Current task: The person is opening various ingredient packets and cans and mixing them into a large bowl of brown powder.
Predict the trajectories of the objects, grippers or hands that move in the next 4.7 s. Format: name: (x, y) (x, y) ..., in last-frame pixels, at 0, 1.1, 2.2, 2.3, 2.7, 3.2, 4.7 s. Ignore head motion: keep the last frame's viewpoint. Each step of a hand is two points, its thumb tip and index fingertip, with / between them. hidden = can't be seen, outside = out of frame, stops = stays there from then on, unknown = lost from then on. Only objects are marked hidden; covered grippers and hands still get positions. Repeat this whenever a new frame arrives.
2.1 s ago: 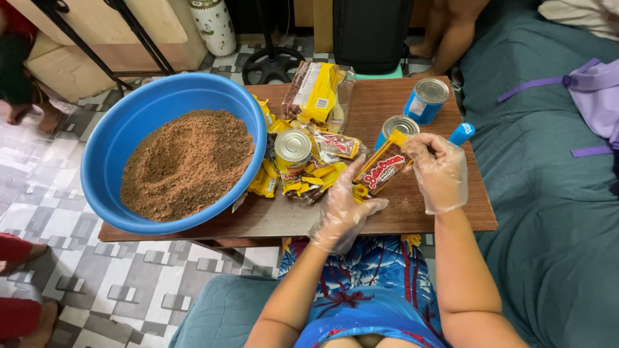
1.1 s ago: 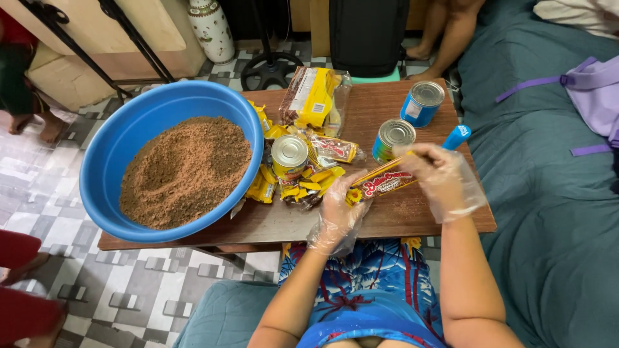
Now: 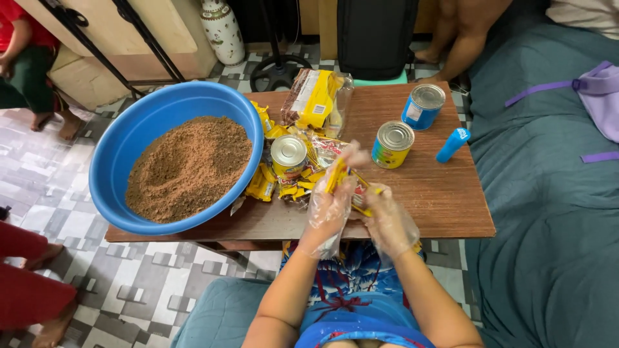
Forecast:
left hand: (350, 176)/(353, 147) (365, 200)/(364, 179) (350, 194)/(349, 188) (339, 184)/(340, 181) (345, 189)/(345, 185) (341, 184)/(344, 183) (343, 176)/(336, 169)
right hand: (366, 194)/(373, 194) (377, 178)/(370, 174) (369, 181)/(368, 172) (372, 190)/(367, 176) (375, 187)/(371, 177) (375, 186)/(369, 178) (369, 178)/(371, 174)

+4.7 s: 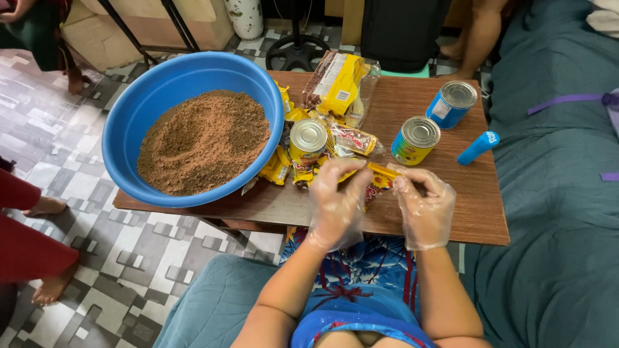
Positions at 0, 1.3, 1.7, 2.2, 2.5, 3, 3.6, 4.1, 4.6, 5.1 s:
yellow and brown cream biscuit packet: (377, 180) (379, 174) (383, 178) (385, 177) (390, 180) (381, 176) (375, 196) (367, 199) stops
left hand: (372, 172)/(363, 164) (371, 179)/(373, 176) (382, 185)/(384, 179) (382, 184)/(385, 175) (377, 198)/(380, 193) (380, 193)/(372, 193) (381, 187)/(373, 196) (363, 168)/(369, 180) (366, 183)/(364, 179) (364, 170)/(369, 189)
right hand: (394, 176)/(397, 173) (371, 183)/(392, 160) (382, 189)/(387, 182) (385, 184)/(390, 180) (381, 185)/(392, 185) (371, 184)/(386, 184) (381, 186)/(398, 190) (375, 179)/(371, 173) (372, 186)/(384, 185) (376, 185)/(382, 180)

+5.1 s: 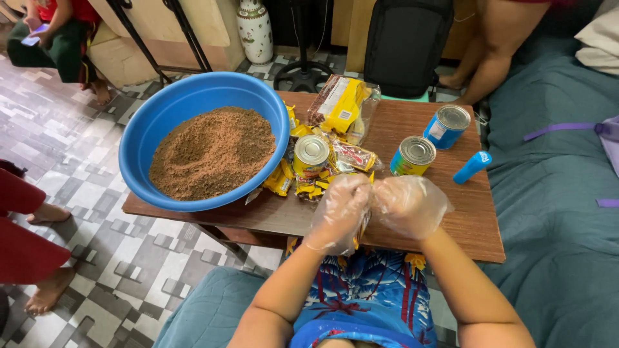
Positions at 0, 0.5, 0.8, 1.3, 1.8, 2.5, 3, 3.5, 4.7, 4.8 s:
yellow and brown cream biscuit packet: (366, 215) (365, 220) (360, 185) (369, 182) (370, 183) (367, 186) (365, 192) (374, 193) stops
left hand: (364, 184)/(368, 202) (357, 178)/(359, 193) (371, 184)/(363, 181) (362, 187)/(355, 200) (371, 184)/(359, 184) (363, 179)/(360, 175) (356, 172)/(357, 181) (382, 189)/(371, 174) (366, 200)/(365, 203) (362, 200)/(365, 204)
right hand: (375, 199)/(382, 195) (370, 194)/(377, 194) (368, 181)/(373, 182) (383, 198)/(377, 184) (372, 187)/(378, 178) (376, 183)/(381, 185) (376, 190)/(369, 175) (389, 193)/(381, 189) (379, 192)/(380, 195) (384, 190)/(383, 195)

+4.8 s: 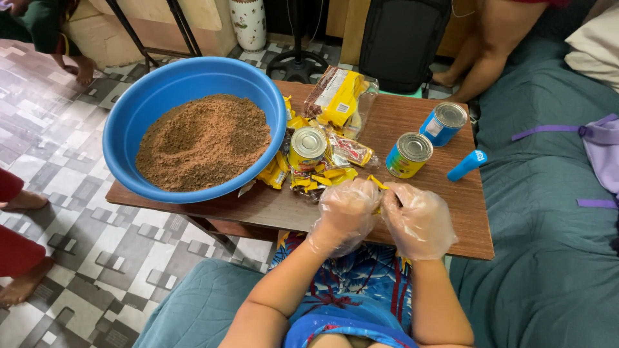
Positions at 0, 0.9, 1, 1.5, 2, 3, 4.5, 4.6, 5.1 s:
yellow and brown cream biscuit packet: (377, 193) (379, 197) (378, 196) (376, 195) (380, 197) (377, 212) (382, 199) (382, 199) (381, 185)
left hand: (363, 197)/(366, 201) (363, 205)/(370, 197) (364, 202)/(370, 193) (383, 193)/(364, 197) (373, 202)/(369, 192) (386, 202)/(365, 196) (371, 193)/(370, 191) (371, 195)/(372, 190) (368, 196)/(364, 191)
right hand: (387, 187)/(385, 192) (381, 193)/(387, 194) (390, 195)/(393, 193) (392, 192)/(391, 192) (388, 194)/(384, 183) (392, 184)/(390, 181) (393, 185)/(398, 194) (389, 185)/(396, 194) (385, 188)/(391, 201)

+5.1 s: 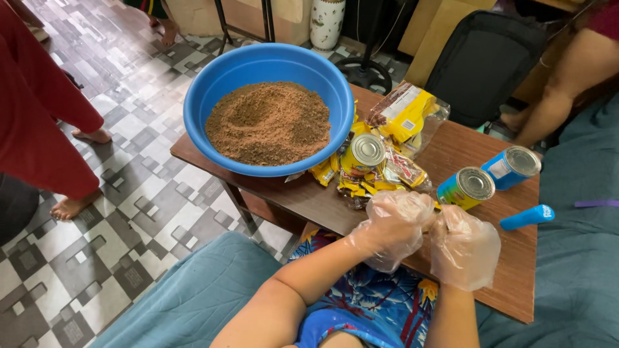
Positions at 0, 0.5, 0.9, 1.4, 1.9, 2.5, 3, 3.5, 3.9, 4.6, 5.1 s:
yellow and brown cream biscuit packet: (434, 211) (427, 228) (435, 225) (434, 210) (439, 213) (424, 165) (340, 114) (278, 77) (265, 75) (266, 66) (273, 82)
left hand: (417, 218)/(415, 212) (421, 217)/(420, 213) (420, 225)/(420, 220) (443, 243)/(435, 184) (421, 225)/(425, 178) (441, 192)/(419, 157) (367, 124)/(345, 118) (219, 131)/(213, 112) (221, 127)/(219, 114) stops
right hand: (438, 215)/(441, 229) (439, 221)/(441, 218) (449, 214)/(442, 216) (459, 202)/(452, 198) (474, 208)/(485, 198) (438, 200)/(425, 189) (375, 115)/(388, 103) (287, 54)/(286, 43) (265, 52)/(260, 43) (278, 44)/(274, 30) (274, 58)/(271, 52)

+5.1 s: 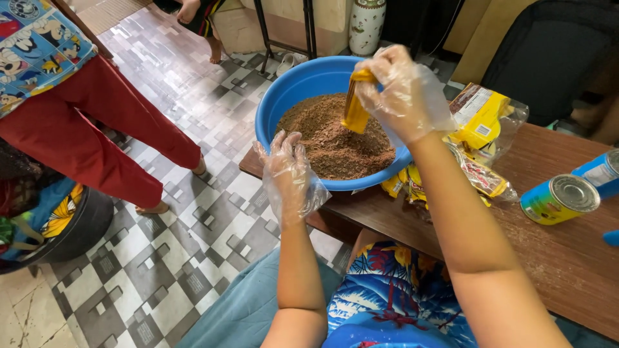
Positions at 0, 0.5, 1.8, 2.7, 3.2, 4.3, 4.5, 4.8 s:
yellow and brown cream biscuit packet: (358, 102) (352, 100) (361, 108) (370, 102) (370, 106) (366, 112) (366, 110) (376, 91)
right hand: (360, 78)/(358, 72) (363, 82)/(361, 75) (371, 100)/(364, 82) (379, 90)/(377, 79) (381, 94)/(376, 82) (382, 98)/(377, 88) (381, 100)/(376, 87) (407, 88)/(401, 70)

